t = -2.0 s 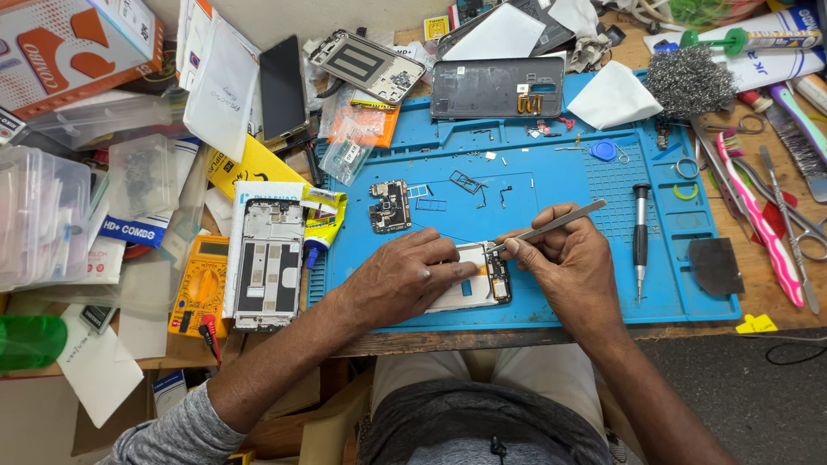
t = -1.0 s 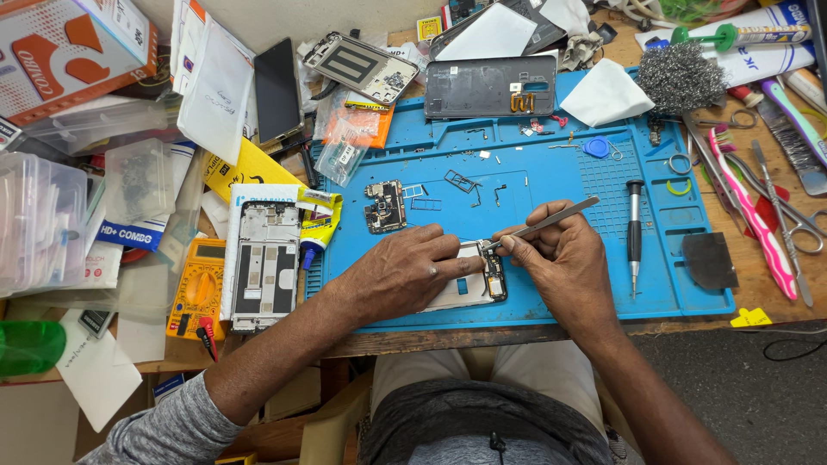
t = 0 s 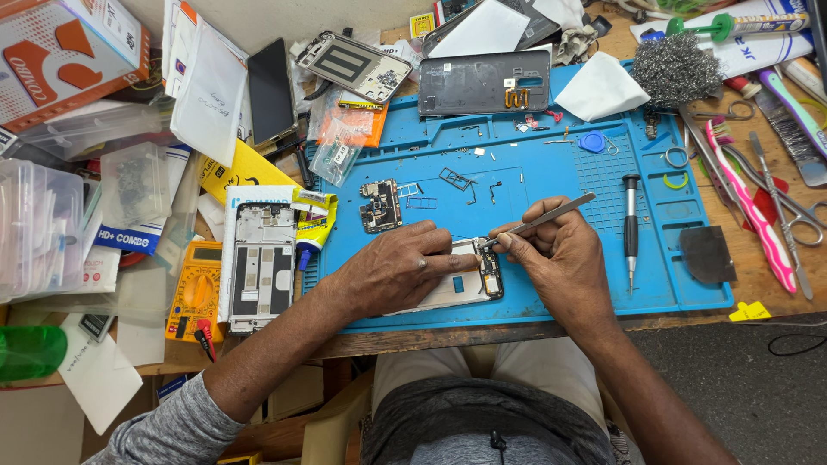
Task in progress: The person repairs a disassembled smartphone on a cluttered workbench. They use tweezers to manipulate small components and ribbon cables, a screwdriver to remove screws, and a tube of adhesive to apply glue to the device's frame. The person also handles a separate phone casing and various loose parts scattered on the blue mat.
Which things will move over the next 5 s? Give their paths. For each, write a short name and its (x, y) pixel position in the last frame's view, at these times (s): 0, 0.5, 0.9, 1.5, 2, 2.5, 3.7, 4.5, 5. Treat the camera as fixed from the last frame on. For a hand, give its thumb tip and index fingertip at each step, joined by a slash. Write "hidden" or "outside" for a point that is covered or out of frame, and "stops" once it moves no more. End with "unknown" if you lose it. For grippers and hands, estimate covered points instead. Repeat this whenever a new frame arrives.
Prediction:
metal tweezers: (539, 220) (539, 220) (541, 220) (540, 218) (538, 218) (538, 217) (542, 222) (545, 237) (548, 237)
right hand: (514, 234)/(523, 219) (515, 235)/(523, 221) (508, 241)/(525, 221) (514, 234)/(527, 216) (511, 236)/(524, 218) (513, 235)/(524, 217) (515, 244)/(528, 226) (512, 252)/(527, 241) (515, 251)/(530, 242)

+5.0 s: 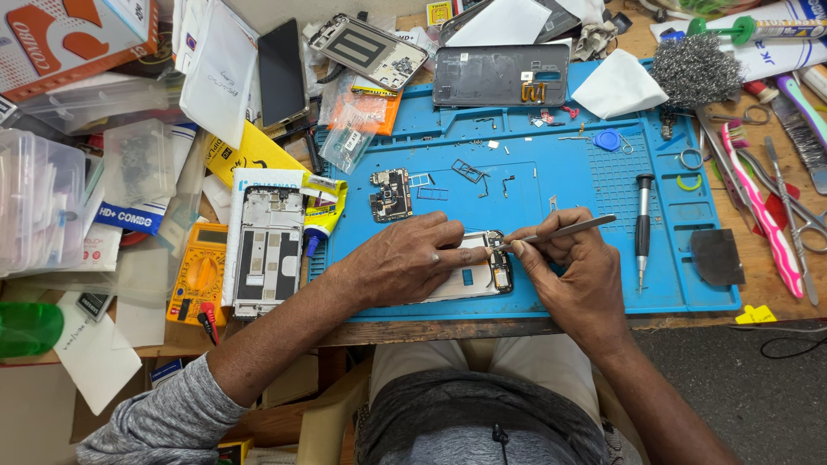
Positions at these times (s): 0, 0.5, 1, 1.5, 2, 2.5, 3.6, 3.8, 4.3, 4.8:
metal tweezers: (556, 234) (582, 219) (564, 211) (541, 202) (589, 245) (565, 274) (541, 283) (545, 281) (569, 286) (569, 299)
white phone frame with orange ribbon cable: (447, 267) (442, 268) (433, 284) (428, 287) (427, 284) (410, 265) (416, 268) (414, 266) (409, 260) (409, 260)
left hand: (453, 271)/(487, 256) (458, 288)/(463, 236) (445, 320)/(450, 245) (440, 322)/(447, 248) (442, 324)/(472, 258) (454, 332)/(458, 301) (466, 314)/(469, 277) (465, 312)/(461, 275) (475, 277)/(493, 282) (494, 291)/(493, 297)
right hand: (522, 246)/(537, 238) (548, 230)/(563, 211) (534, 221)/(545, 203) (514, 220)/(530, 194) (566, 241)/(596, 232) (533, 260)/(557, 267) (507, 269)/(519, 273) (511, 268)/(522, 272) (545, 272)/(565, 281) (576, 240)/(552, 255)

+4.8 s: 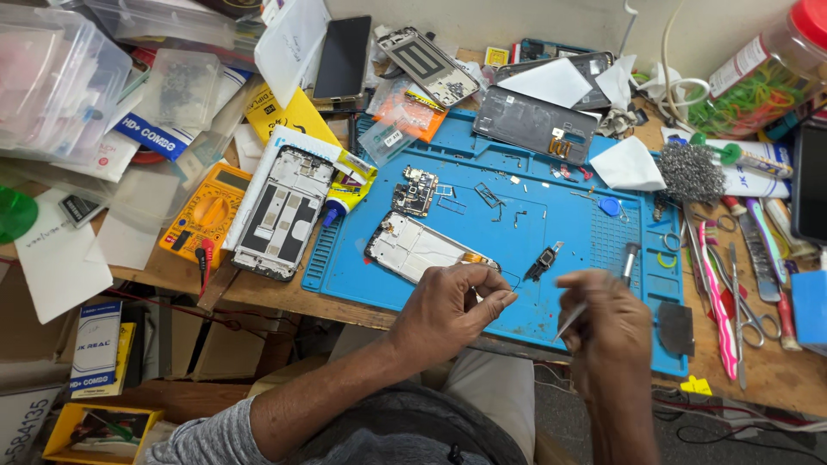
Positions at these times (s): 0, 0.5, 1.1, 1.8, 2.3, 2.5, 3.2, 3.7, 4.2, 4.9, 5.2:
metal tweezers: (571, 318) (536, 261) (517, 248) (503, 256) (502, 254) (503, 253) (502, 252) (503, 251) (502, 255) (544, 244) (597, 256)
left hand: (511, 296)/(505, 303) (507, 301)/(501, 297) (471, 311)/(478, 282) (467, 320)/(475, 284) (468, 319)/(476, 281) (469, 316)/(476, 281) (477, 304)/(482, 276) (472, 305)/(486, 277) (474, 310)/(483, 279) stops
right hand: (591, 270)/(564, 279) (522, 283)/(520, 291) (501, 263)/(501, 269) (492, 270)/(491, 273) (492, 269)/(492, 268) (493, 268)/(493, 267) (494, 268)/(498, 268) (494, 273)/(496, 265) (494, 275)/(502, 275) (529, 244)/(522, 262) (582, 252)/(554, 265)

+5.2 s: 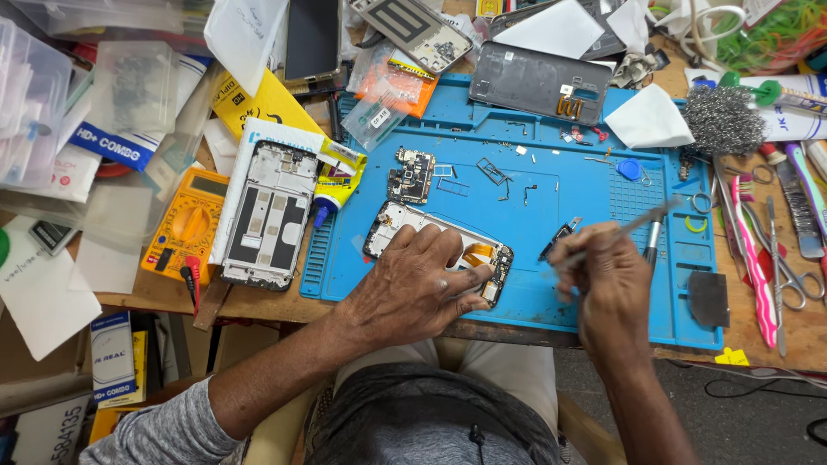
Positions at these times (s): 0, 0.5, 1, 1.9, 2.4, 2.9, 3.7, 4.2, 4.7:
metal tweezers: (618, 234) (575, 271) (568, 270) (567, 268) stops
right hand: (601, 231)/(569, 248) (525, 271)/(529, 259) (522, 272)/(524, 262) stops

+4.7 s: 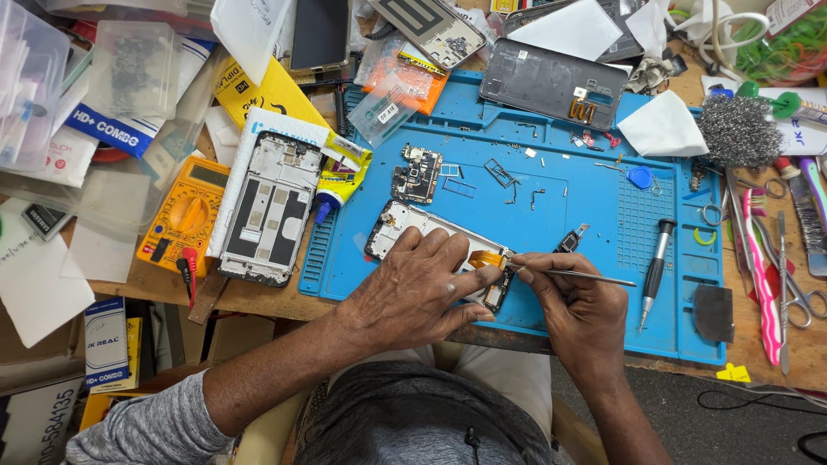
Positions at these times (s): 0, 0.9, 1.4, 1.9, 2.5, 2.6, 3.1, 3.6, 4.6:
metal tweezers: (575, 273) (569, 253) (571, 246) (568, 245) (567, 246) (568, 248) (572, 242) (578, 245) (568, 254)
left hand: (485, 324)/(492, 276) (489, 324)/(494, 274) (490, 323)/(488, 275) (489, 323)/(490, 275) (488, 322)/(492, 274) (488, 321)/(494, 273) (488, 323)/(492, 275) (490, 322)/(480, 284) (492, 319)/(471, 286)
right hand: (527, 275)/(530, 265) (526, 261)/(533, 250) stops

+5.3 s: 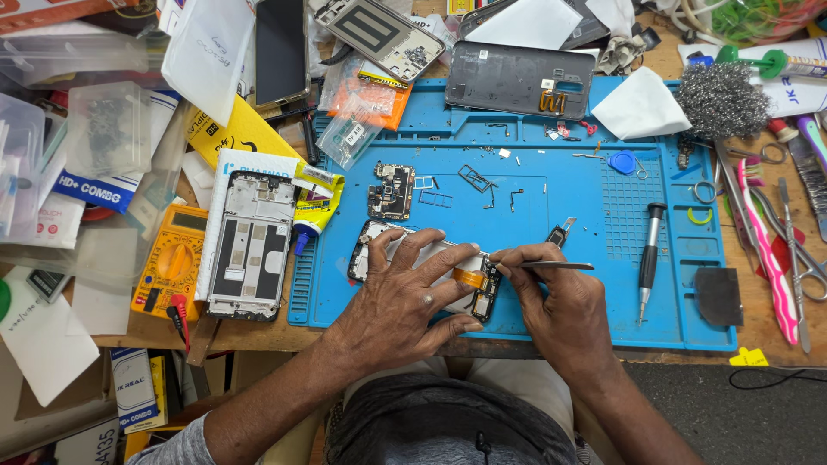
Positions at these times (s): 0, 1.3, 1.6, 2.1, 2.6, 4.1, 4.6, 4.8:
metal tweezers: (543, 265) (492, 225) (518, 211) (540, 232) (528, 224) (501, 224) (483, 219) (479, 217)
left hand: (478, 336)/(463, 297) (478, 336)/(466, 294) (476, 340)/(467, 295) (476, 341)/(469, 294) (476, 341)/(477, 289) (411, 335)/(425, 311) stops
right hand: (505, 271)/(510, 260) (485, 258)/(488, 240) (497, 241)/(501, 228) (506, 253)/(510, 244) (497, 250)/(504, 235) (466, 245)/(472, 239) (452, 242)/(458, 235) (447, 242)/(453, 238)

